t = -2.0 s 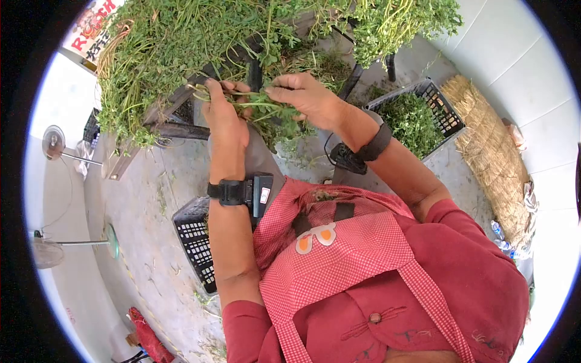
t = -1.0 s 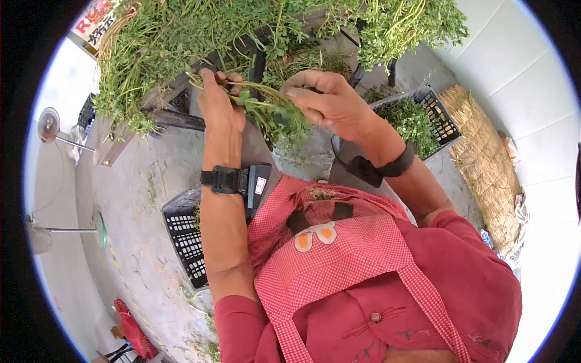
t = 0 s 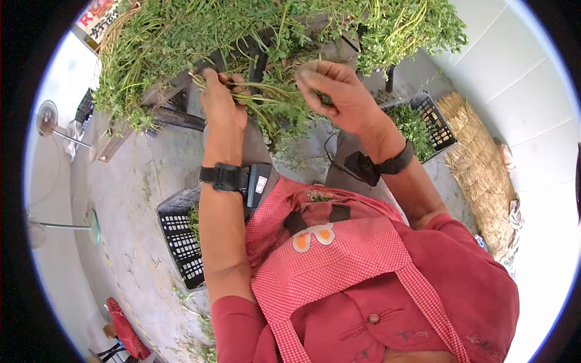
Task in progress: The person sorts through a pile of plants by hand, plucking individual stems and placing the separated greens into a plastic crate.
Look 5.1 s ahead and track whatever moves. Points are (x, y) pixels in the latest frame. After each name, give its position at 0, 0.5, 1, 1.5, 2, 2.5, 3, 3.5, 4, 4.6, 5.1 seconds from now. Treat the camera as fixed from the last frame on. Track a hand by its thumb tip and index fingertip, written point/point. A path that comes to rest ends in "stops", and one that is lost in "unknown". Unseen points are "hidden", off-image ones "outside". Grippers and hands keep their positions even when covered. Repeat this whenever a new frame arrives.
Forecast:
left hand: (210, 70)/(224, 78) (208, 68)/(224, 76) (201, 76)/(218, 79) (201, 78)/(220, 78) (205, 76)/(225, 75) (207, 75)/(229, 78) (203, 78)/(233, 73) (205, 74)/(239, 65) (197, 80)/(228, 71) stops
right hand: (307, 71)/(299, 78) (282, 108)/(282, 103) (328, 59)/(326, 65) (271, 115)/(277, 106) (285, 77)/(276, 81) (247, 68)/(245, 75) (402, 57)/(412, 48) (252, 82)/(254, 76) (286, 70)/(287, 79) (279, 101)/(275, 104) (269, 98)/(266, 96)

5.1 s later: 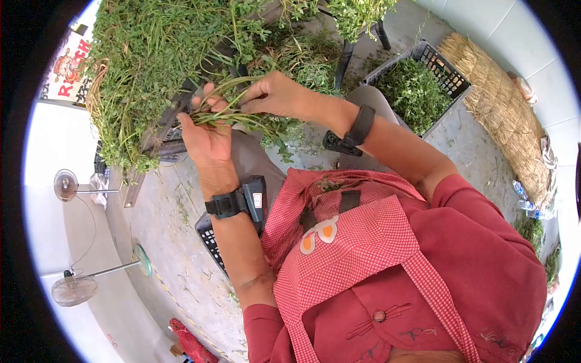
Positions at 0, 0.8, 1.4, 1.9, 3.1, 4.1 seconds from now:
bunch of leafy green stems: (241, 113) (240, 103) (241, 105) (244, 105) (238, 114) (233, 99)
left hand: (178, 116)/(197, 99) (182, 110)/(198, 105) (171, 121)/(183, 118) (175, 117)/(187, 118) (177, 106)/(186, 123) (178, 113)/(185, 125)
right hand: (243, 110)/(242, 108) (241, 106)/(242, 97) (264, 110)/(267, 105) (279, 199)/(300, 204) (252, 87)/(245, 93) (258, 81)/(261, 87)

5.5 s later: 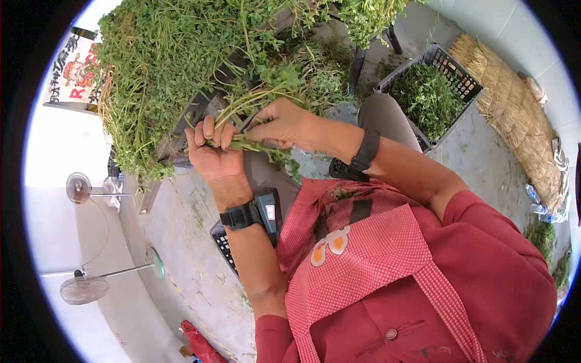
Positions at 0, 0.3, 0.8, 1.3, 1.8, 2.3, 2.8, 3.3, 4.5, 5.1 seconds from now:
bunch of leafy green stems: (250, 116) (251, 114) (247, 117) (243, 118) (247, 117) (246, 116) (243, 119) (240, 118) (236, 119) (253, 128)
left hand: (186, 127)/(198, 142) (191, 122)/(200, 143) (184, 132)/(193, 146) (188, 132)/(194, 145) (187, 131)/(198, 143) (184, 136)/(193, 144) (186, 137)/(196, 140) (188, 131)/(200, 137) (190, 125)/(206, 129) (200, 120)/(212, 125)
right hand: (249, 139)/(255, 140) (259, 118)/(264, 121) (291, 119)/(284, 122) (271, 146)/(273, 137) (277, 137)/(280, 138) (287, 114)/(280, 117) (272, 137)/(274, 133) (290, 104)/(292, 114) (252, 124)/(253, 114) (271, 124)/(254, 97)

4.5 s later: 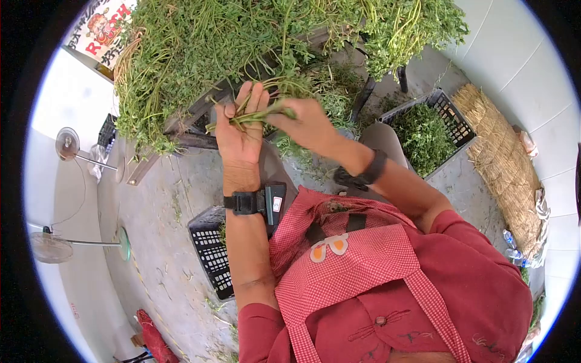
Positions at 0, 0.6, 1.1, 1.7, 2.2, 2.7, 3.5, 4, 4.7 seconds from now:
bunch of leafy green stems: (261, 111) (279, 121) (274, 126) (288, 138) (286, 132) (280, 135) (273, 128) stops
left hand: (215, 104)/(231, 111) (231, 100)/(243, 108) (235, 97)/(250, 104) (254, 98)/(269, 99) (238, 97)/(245, 109) (236, 95)/(244, 119) (235, 94)/(249, 114) (239, 94)/(252, 114) (243, 94)/(255, 117)
right hand: (276, 119)/(278, 111) (297, 122)/(287, 95) (282, 108)/(279, 109) (301, 84)/(297, 92) (330, 67)/(318, 71) (304, 118)/(302, 129) (293, 148)/(301, 142) (289, 137)/(292, 141) (285, 121)/(283, 124)

